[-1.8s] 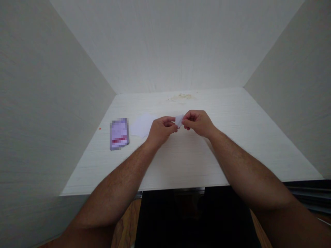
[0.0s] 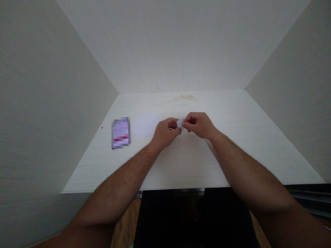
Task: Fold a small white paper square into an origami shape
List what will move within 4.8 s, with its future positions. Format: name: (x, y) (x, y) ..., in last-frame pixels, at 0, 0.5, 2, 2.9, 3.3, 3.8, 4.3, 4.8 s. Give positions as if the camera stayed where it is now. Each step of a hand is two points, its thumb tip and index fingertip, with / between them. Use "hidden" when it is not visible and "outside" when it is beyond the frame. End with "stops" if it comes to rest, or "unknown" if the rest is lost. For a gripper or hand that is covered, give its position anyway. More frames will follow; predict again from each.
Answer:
small white folded paper: (180, 124) (176, 120) (177, 120) (176, 122) (175, 121) (172, 119) (175, 120) (178, 123)
left hand: (181, 130)/(181, 124) (180, 123)/(178, 121) (182, 120)/(178, 125) (177, 120)/(173, 125) (177, 120)/(173, 125) (174, 117)/(171, 122) (178, 120)/(175, 125) (180, 123)/(178, 128)
right hand: (183, 125)/(186, 125) (181, 122)/(183, 119) (181, 122)/(184, 125) stops

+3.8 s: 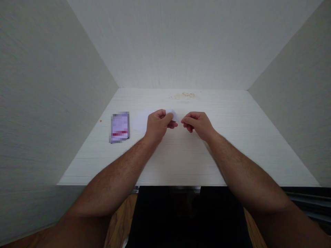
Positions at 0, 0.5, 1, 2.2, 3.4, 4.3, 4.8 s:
small white folded paper: (172, 115) (175, 117) (178, 120) (179, 121) (180, 124) (178, 123) (176, 121)
left hand: (174, 114)/(171, 119) (178, 116)/(175, 122) (180, 120)/(178, 125) (181, 122)/(178, 125) (183, 123)/(179, 126) (179, 122)/(176, 125) (177, 119)/(175, 122)

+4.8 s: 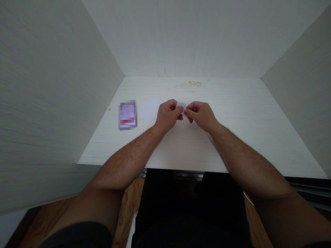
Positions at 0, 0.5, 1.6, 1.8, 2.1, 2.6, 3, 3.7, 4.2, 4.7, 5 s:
right hand: (185, 112)/(187, 113) (184, 116)/(186, 115) (188, 110)/(189, 108) (191, 110)/(191, 107) (191, 110)/(192, 108) (188, 110)/(189, 109) (186, 107)/(189, 107) (186, 107)/(188, 109) stops

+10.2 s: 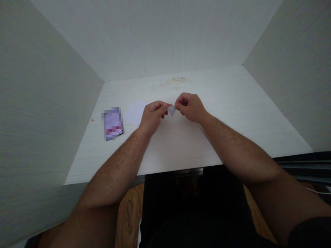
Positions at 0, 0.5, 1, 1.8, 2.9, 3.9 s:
left hand: (167, 106)/(171, 107) (175, 112)/(170, 108) (173, 111)/(169, 105) (169, 108)/(169, 111) (171, 110)/(168, 104) (172, 110)/(167, 107)
right hand: (175, 106)/(177, 106) (173, 106)/(175, 101) (171, 107)/(174, 100) (168, 108)/(172, 108) (173, 105)/(174, 101) (171, 104)/(175, 102)

